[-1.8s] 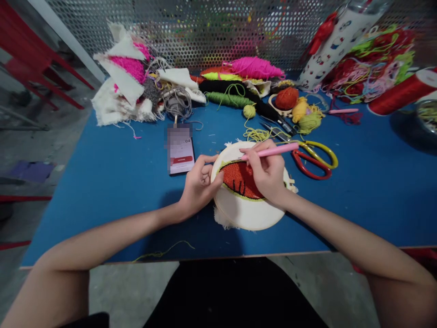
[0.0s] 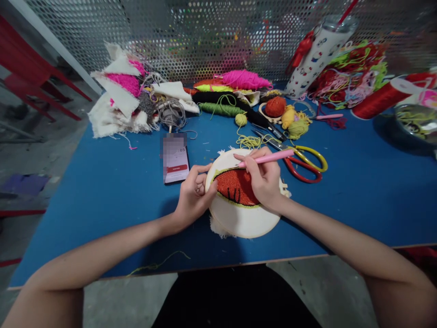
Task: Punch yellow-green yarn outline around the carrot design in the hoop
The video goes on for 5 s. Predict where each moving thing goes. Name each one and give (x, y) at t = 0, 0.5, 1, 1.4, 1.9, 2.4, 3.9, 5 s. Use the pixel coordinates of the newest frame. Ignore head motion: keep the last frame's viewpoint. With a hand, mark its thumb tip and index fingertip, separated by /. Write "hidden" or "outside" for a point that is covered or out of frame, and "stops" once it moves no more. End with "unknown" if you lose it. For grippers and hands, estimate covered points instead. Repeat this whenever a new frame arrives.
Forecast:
pink punch needle: (266, 159) (259, 164) (271, 158) (248, 167) (272, 157) (242, 177) (269, 156) (262, 163)
right hand: (246, 158)/(245, 167) (236, 166)/(236, 172) (251, 157)/(249, 165) (231, 168)/(234, 173) (251, 157)/(251, 166) (232, 171)/(232, 177) (250, 155)/(248, 166) (235, 165)/(243, 172)

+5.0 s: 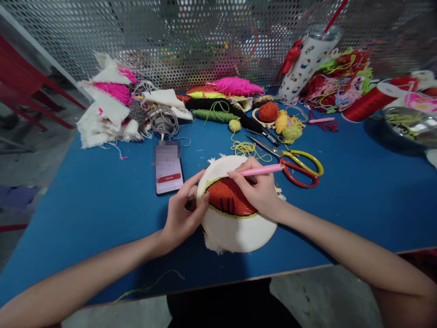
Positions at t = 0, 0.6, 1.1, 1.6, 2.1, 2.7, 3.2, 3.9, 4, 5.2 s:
pink punch needle: (257, 171) (243, 176) (268, 165) (254, 171) (267, 161) (273, 163) (259, 171) (269, 163) (270, 162) (255, 170)
right hand: (230, 174)/(239, 181) (223, 178)/(231, 185) (244, 163)/(247, 174) (230, 171)/(236, 179) (243, 160)/(248, 172) (248, 159)/(252, 173) (233, 170)/(241, 180) (245, 161)/(250, 173) (245, 162)/(250, 173) (233, 169)/(238, 164)

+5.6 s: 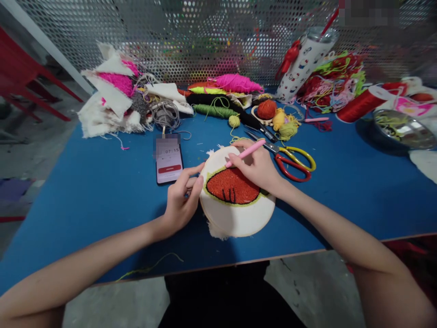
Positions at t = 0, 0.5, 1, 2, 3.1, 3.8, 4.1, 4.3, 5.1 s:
embroidery hoop with carrot design: (238, 190) (236, 203) (231, 193) (233, 193) (234, 193) (234, 191) stops
pink punch needle: (246, 152) (227, 166) (237, 171) (249, 171) (246, 179) (247, 167) (258, 163) (259, 163) (252, 168)
left hand: (202, 179)/(206, 168) (208, 181)/(201, 168) (203, 177)/(201, 164) (202, 176)/(203, 165) (204, 178)/(204, 166) (212, 184)/(207, 161) stops
right hand: (227, 157)/(229, 154) (212, 177)/(206, 166) (214, 180)/(215, 182) (225, 175)/(226, 179) (222, 180)/(222, 183) (224, 174)/(224, 174) (234, 168)/(232, 170) (236, 167)/(233, 169) (228, 172)/(227, 175)

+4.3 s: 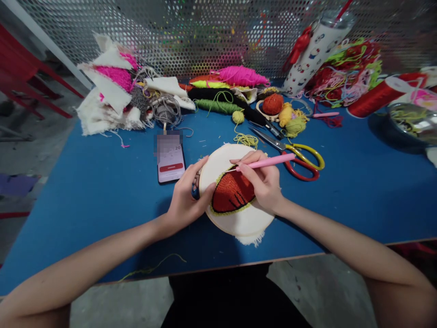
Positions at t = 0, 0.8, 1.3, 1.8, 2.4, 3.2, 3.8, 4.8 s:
pink punch needle: (266, 162) (259, 168) (267, 165) (253, 170) (269, 162) (267, 166) (267, 162) (270, 159)
right hand: (241, 166)/(238, 169) (232, 172)/(231, 175) (239, 170)/(238, 174) (231, 173)/(231, 174) (247, 163)/(247, 168) (240, 169)/(241, 170) (243, 166)/(242, 169) (247, 162)/(247, 166)

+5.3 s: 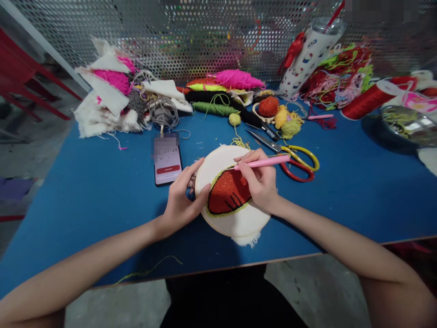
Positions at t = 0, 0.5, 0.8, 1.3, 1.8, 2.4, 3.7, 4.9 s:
pink punch needle: (263, 162) (253, 158) (243, 167) (265, 155) (253, 168) (261, 157) (243, 166) (250, 163)
left hand: (210, 186)/(204, 161) (211, 186)/(205, 160) (211, 185)/(205, 161) (210, 184)/(205, 160) (209, 185)/(205, 160) (209, 184)/(205, 160) (209, 183)/(206, 160) (215, 203)/(229, 182)
right hand: (238, 165)/(239, 169) (230, 166)/(232, 169) (224, 172)/(225, 174) (243, 157)/(242, 165) (229, 172)/(229, 173) (236, 162)/(236, 166) (225, 169)/(228, 173) (231, 163)/(232, 166)

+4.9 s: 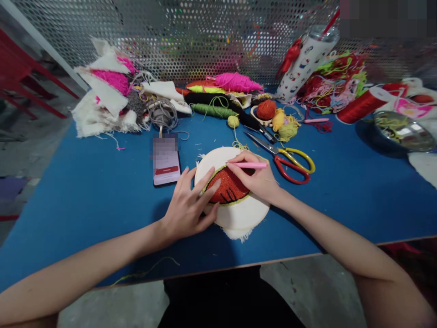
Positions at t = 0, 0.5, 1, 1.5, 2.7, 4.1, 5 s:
embroidery hoop with carrot design: (233, 190) (234, 187) (231, 185) (231, 185) (233, 192) (232, 200) (231, 199)
pink punch needle: (247, 165) (260, 158) (256, 161) (268, 157) (251, 154) (242, 181) (261, 173)
left hand: (212, 204)/(226, 184) (207, 201)/(224, 185) (204, 202)/(227, 184) (203, 202)/(227, 187) (209, 198)/(214, 167) (202, 206)/(221, 191) (200, 207)/(219, 195)
right hand: (228, 165)/(230, 168) (239, 157)/(241, 166) (235, 161)/(238, 166) (246, 153)/(247, 166) (229, 159)/(229, 151) (218, 185)/(219, 185) (239, 172)/(237, 181)

